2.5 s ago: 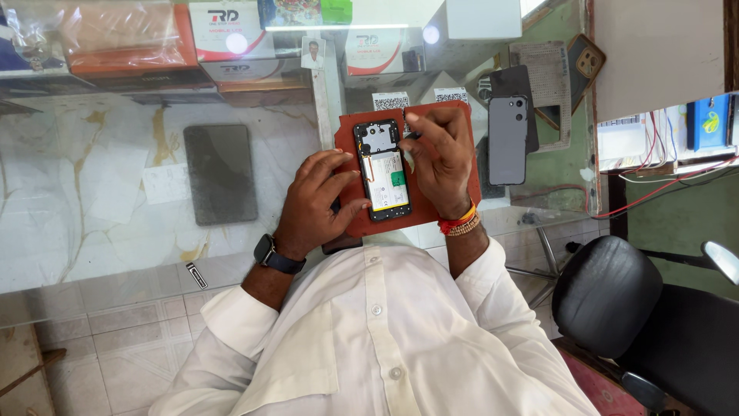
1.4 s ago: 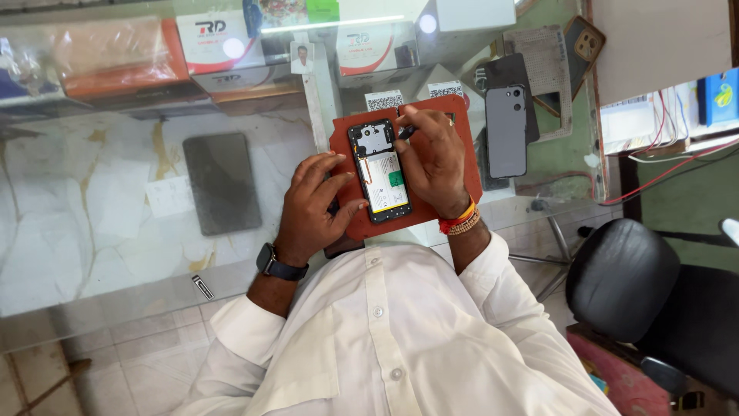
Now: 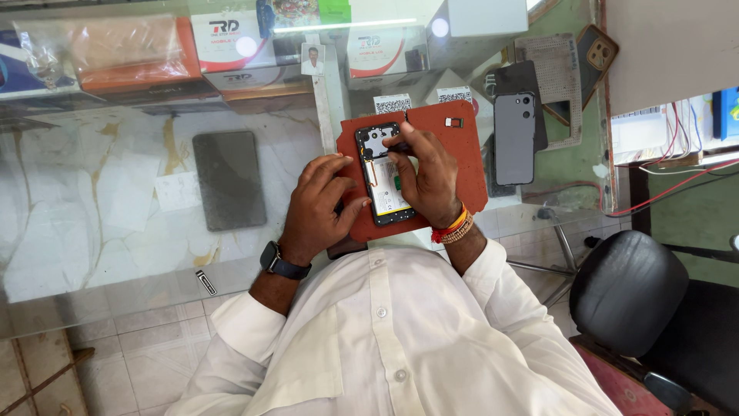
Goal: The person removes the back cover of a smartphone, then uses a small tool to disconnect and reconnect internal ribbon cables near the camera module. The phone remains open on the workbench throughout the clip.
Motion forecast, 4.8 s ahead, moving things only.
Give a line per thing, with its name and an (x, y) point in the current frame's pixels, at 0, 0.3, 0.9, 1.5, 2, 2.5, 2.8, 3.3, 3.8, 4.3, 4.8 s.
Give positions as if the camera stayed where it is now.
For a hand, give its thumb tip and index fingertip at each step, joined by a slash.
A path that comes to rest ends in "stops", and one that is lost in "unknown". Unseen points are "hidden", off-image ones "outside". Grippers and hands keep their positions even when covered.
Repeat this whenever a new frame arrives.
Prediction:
small black screwdriver: (400, 147) (390, 139) hidden hidden hidden hidden hidden hidden hidden (388, 137) (394, 131)
left hand: (366, 201)/(352, 188) (366, 203)/(352, 189) (368, 207)/(355, 192) (380, 226)/(372, 193) (380, 225)/(373, 191) (379, 223)/(372, 193) (373, 217)/(367, 188) (371, 216)/(365, 186) (371, 205)/(362, 180) stops
right hand: (395, 151)/(405, 123) (391, 143)/(391, 127) (376, 153)/(373, 130) (379, 152)/(380, 123) (377, 157)/(380, 135) (389, 152)/(378, 134) (389, 155)/(382, 134) (377, 152)/(372, 126) (388, 143)/(381, 121) (386, 144)/(380, 114) (395, 136)/(391, 101)

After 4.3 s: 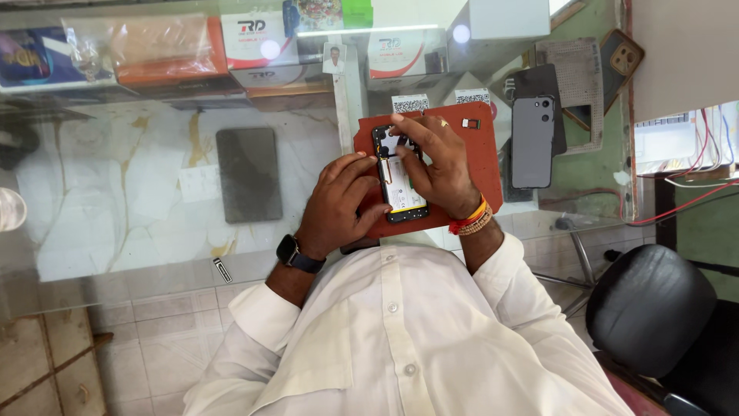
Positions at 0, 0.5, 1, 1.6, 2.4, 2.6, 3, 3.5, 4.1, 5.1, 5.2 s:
small black screwdriver: (404, 141) (411, 136) (458, 135) (407, 145) (390, 146) (389, 143) (385, 138) stops
left hand: (387, 208)/(376, 183) (387, 207)/(377, 183) (378, 179)/(376, 173) (390, 187)/(355, 107) (390, 188)/(360, 109) (389, 187)/(361, 110) (389, 188)/(357, 109) (389, 188)/(358, 109) (389, 185)/(357, 108) (367, 160)/(362, 157) (366, 160)/(362, 158)
right hand: (403, 148)/(397, 118) (411, 141)/(409, 105) (450, 143)/(479, 108) (400, 148)/(414, 114) (381, 151)/(387, 123) (384, 147)/(380, 121) (378, 149)/(378, 113) (379, 143)/(372, 124) (387, 140)/(375, 109) (387, 145)/(382, 113) (384, 139)/(378, 115)

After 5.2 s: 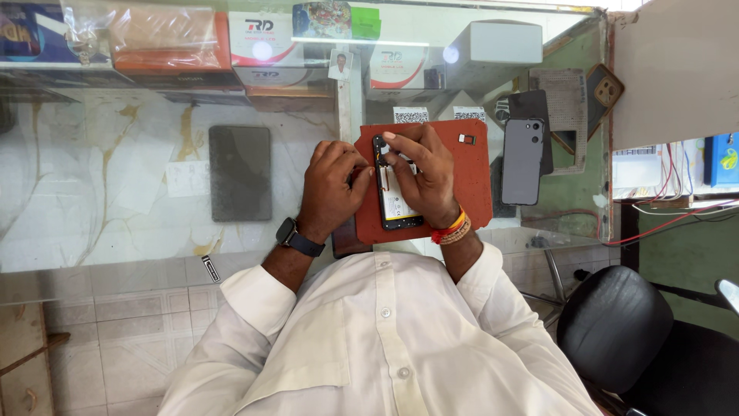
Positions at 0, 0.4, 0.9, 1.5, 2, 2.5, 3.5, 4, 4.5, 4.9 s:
small black screwdriver: (387, 150) (390, 149) (388, 149) (408, 133) (399, 129) (386, 131) (379, 130) (385, 120) (385, 128) (380, 124)
left hand: (368, 170)/(364, 167) (371, 170)/(364, 170) (372, 173)/(366, 171) (373, 176)/(366, 171) (373, 176)/(366, 168) (373, 177)/(371, 161) (367, 178)/(368, 136) (372, 177)/(366, 137) (374, 177)/(366, 132) (374, 176)/(369, 126)
right hand: (389, 152)/(387, 129) (394, 154)/(389, 123) (383, 155)/(387, 125) (406, 139)/(423, 102) (397, 134)/(408, 99) (373, 140)/(390, 106) (382, 125)/(371, 101) (387, 126)/(377, 93) (389, 132)/(376, 102) (386, 124)/(368, 97)

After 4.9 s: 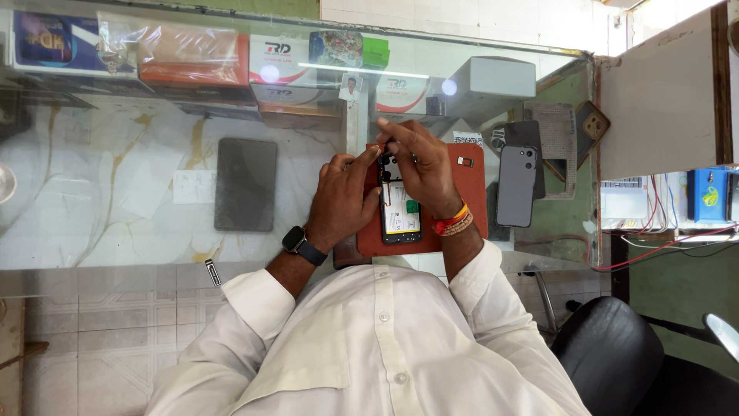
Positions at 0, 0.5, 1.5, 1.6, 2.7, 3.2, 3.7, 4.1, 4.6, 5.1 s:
small black screwdriver: (387, 143) (390, 151) (413, 145) (413, 148) (398, 156) (394, 155) (391, 153) (389, 152) (394, 148) (396, 149)
left hand: (377, 191)/(376, 146) (377, 153)/(374, 153) (373, 155)/(377, 154) (375, 158)/(379, 154) (363, 154)/(379, 146) (371, 158)/(384, 145) (375, 164)/(383, 124) (375, 165)/(383, 125) (374, 167)/(382, 131) (374, 165)/(385, 133)
right hand: (392, 144)/(378, 119) (384, 155)/(387, 127) (407, 152)/(426, 119) (407, 155)/(425, 122) (389, 159)/(403, 135) (382, 158)/(388, 138) (383, 154)/(384, 132) (385, 155)/(389, 127) (396, 152)/(388, 122) (389, 155)/(390, 129)

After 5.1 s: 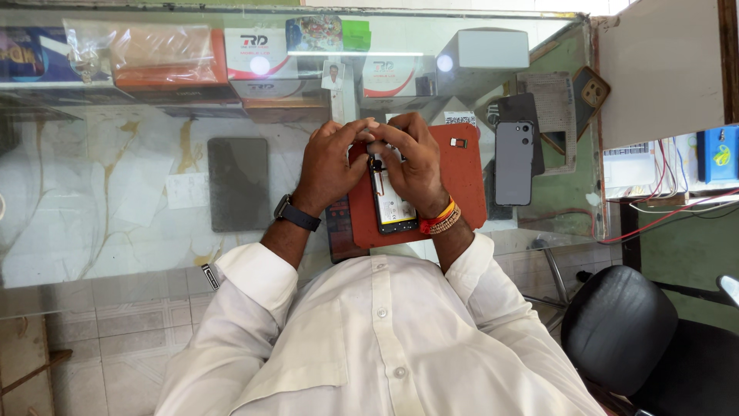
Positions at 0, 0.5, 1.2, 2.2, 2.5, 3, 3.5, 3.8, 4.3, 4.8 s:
small black screwdriver: (382, 137) (384, 137) (379, 144) (409, 129) (406, 129) (399, 136) (400, 126) stops
left hand: (364, 155)/(371, 121) (365, 156)/(370, 119) (368, 157)/(364, 154) (360, 150)/(363, 146) (359, 152)/(363, 140) (351, 146)/(361, 123) (361, 150)/(367, 125) (364, 156)/(370, 122) stops
right hand: (376, 143)/(373, 117) (381, 144)/(377, 104) (371, 154)/(377, 118) (405, 137)/(419, 104) (403, 135)/(414, 103) (386, 141)/(404, 110) (398, 131)/(397, 103) (405, 130)/(392, 104) (395, 128)/(387, 99) (392, 128)/(387, 95)

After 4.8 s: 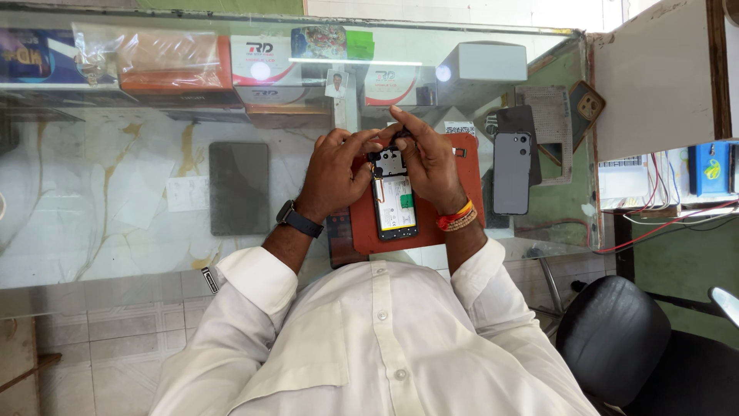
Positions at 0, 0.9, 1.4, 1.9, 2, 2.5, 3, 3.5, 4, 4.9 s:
left hand: (368, 167)/(375, 131) (366, 163)/(374, 129) (368, 161)/(373, 128) (368, 159)/(374, 126) (367, 158)/(375, 126) (358, 159)/(362, 132) (357, 158)/(358, 130) (365, 160)/(371, 131) (372, 156)/(372, 144) (384, 143)/(382, 141)
right hand: (396, 137)/(393, 105) (391, 137)/(382, 115) (392, 142)/(385, 111) (397, 133)/(387, 103) (393, 135)/(387, 104) (383, 146)/(377, 116) (380, 145)/(379, 116) (391, 136)/(392, 104) (404, 138)/(416, 107) (398, 141)/(405, 120)

